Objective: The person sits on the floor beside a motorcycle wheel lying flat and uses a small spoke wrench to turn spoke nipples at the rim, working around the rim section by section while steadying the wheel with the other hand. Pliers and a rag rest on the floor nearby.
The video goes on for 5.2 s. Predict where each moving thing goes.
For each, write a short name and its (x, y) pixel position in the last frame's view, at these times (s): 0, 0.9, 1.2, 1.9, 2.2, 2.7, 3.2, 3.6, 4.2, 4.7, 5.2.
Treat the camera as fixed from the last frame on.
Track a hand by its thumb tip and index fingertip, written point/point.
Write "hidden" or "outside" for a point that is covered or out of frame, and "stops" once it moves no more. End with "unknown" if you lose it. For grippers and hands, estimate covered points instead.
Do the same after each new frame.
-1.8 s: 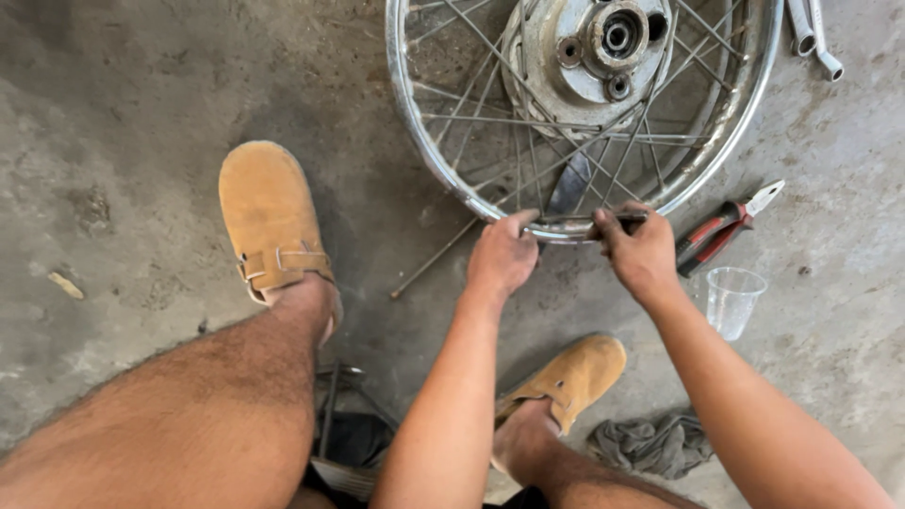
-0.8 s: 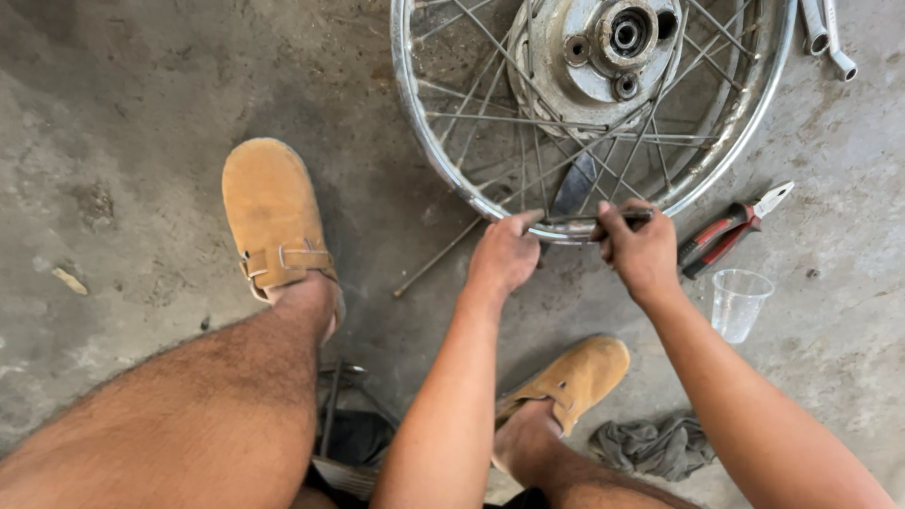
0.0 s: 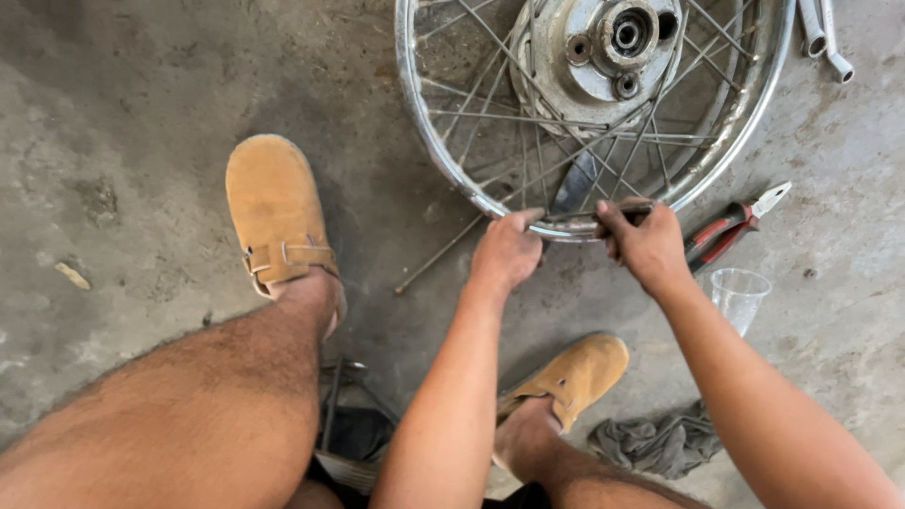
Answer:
small metal spoke wrench: (605, 213) (603, 223) (561, 243) (591, 229) (604, 208) (607, 220) (571, 240) (580, 233) (573, 244) (570, 242) (565, 240)
right hand: (604, 206)/(603, 229) (589, 219)/(600, 218) (548, 249)/(569, 248) (574, 229)/(587, 225) (617, 192)/(614, 199) (596, 216)/(611, 217) (556, 242)/(576, 245) (563, 236)/(585, 234) (558, 249)/(580, 248) (563, 243)/(577, 243) (559, 251)/(571, 241)

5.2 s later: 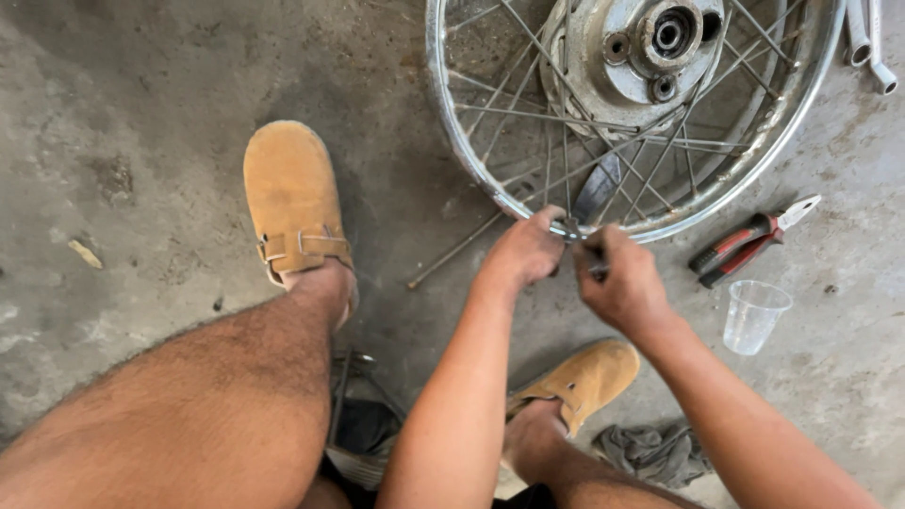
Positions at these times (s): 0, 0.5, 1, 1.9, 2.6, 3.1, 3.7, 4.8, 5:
small metal spoke wrench: (584, 246) (579, 248) (625, 209) (578, 249) (622, 220) (625, 204) (615, 233) (623, 233) (629, 222)
right hand: (577, 257)/(590, 248) (572, 262)/(580, 245) (639, 200)/(630, 216) (581, 263)/(583, 249) (624, 219)/(619, 238) (635, 193)/(632, 221) (594, 225)/(608, 232) (608, 224)/(618, 241) (614, 216)/(615, 236)

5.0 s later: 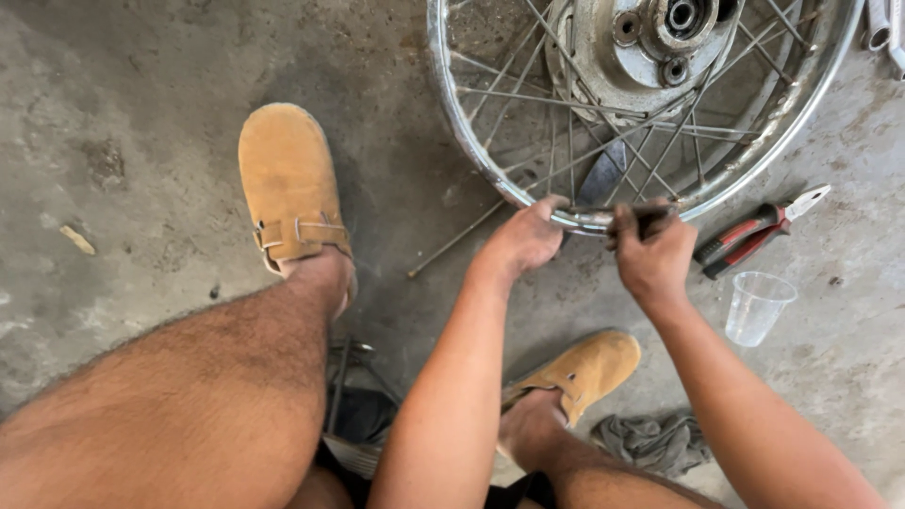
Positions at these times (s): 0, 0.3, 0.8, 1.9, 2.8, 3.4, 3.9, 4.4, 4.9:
small metal spoke wrench: (633, 211) (630, 190) (622, 221) (618, 234) (619, 180) (623, 180) (624, 211) (597, 223) (623, 178)
right hand: (618, 205)/(619, 225) (641, 176)/(637, 193) (594, 211)/(606, 225) (597, 222)/(613, 238) (605, 181)/(616, 190) (630, 169)/(629, 181) (598, 203)/(610, 219) (578, 214)/(589, 220) (629, 168)/(631, 182)

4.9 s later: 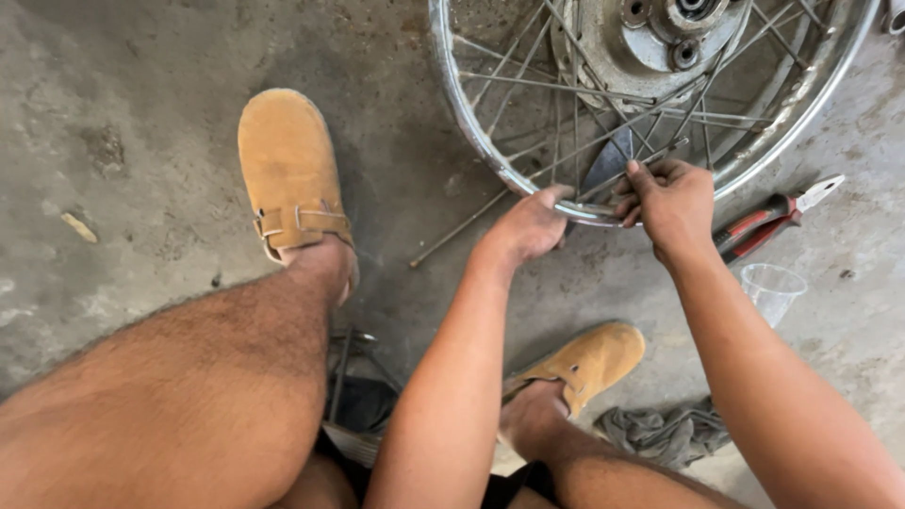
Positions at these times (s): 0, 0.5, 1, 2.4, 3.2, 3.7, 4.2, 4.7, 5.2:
small metal spoke wrench: (631, 171) (651, 191) (603, 218) (624, 195) (609, 214) (601, 210) (661, 173) (653, 181) (672, 176)
left hand: (566, 223)/(581, 200) (561, 225)/(577, 201) (567, 220)/(583, 200) (558, 227)/(577, 203) (557, 222)/(573, 197) (561, 221)/(578, 199) (575, 218)/(575, 201) (582, 189)/(575, 191) (567, 191)/(576, 200)
right hand: (637, 161)/(639, 175) (653, 185)/(652, 193) (587, 217)/(597, 211) (606, 203)/(617, 199) (590, 213)/(601, 207) (586, 212)/(600, 208) (671, 165)/(660, 181) (649, 174)/(645, 185) (669, 165)/(653, 168)

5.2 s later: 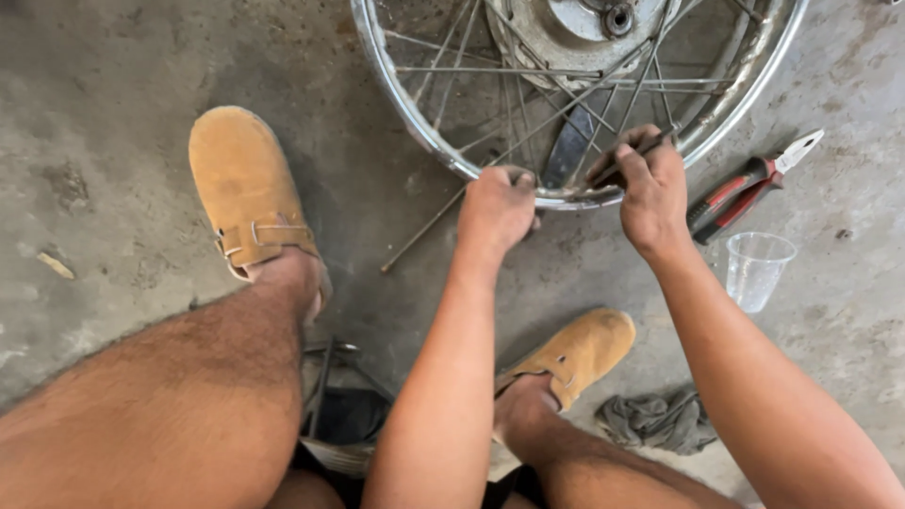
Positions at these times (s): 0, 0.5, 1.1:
small metal spoke wrench: (631, 157) (554, 162) (579, 132)
left hand: (531, 183)/(542, 191) (517, 153)/(522, 157) (522, 164)/(529, 166)
right hand: (626, 147)/(612, 151) (551, 183)/(558, 186) (586, 136)/(583, 160)

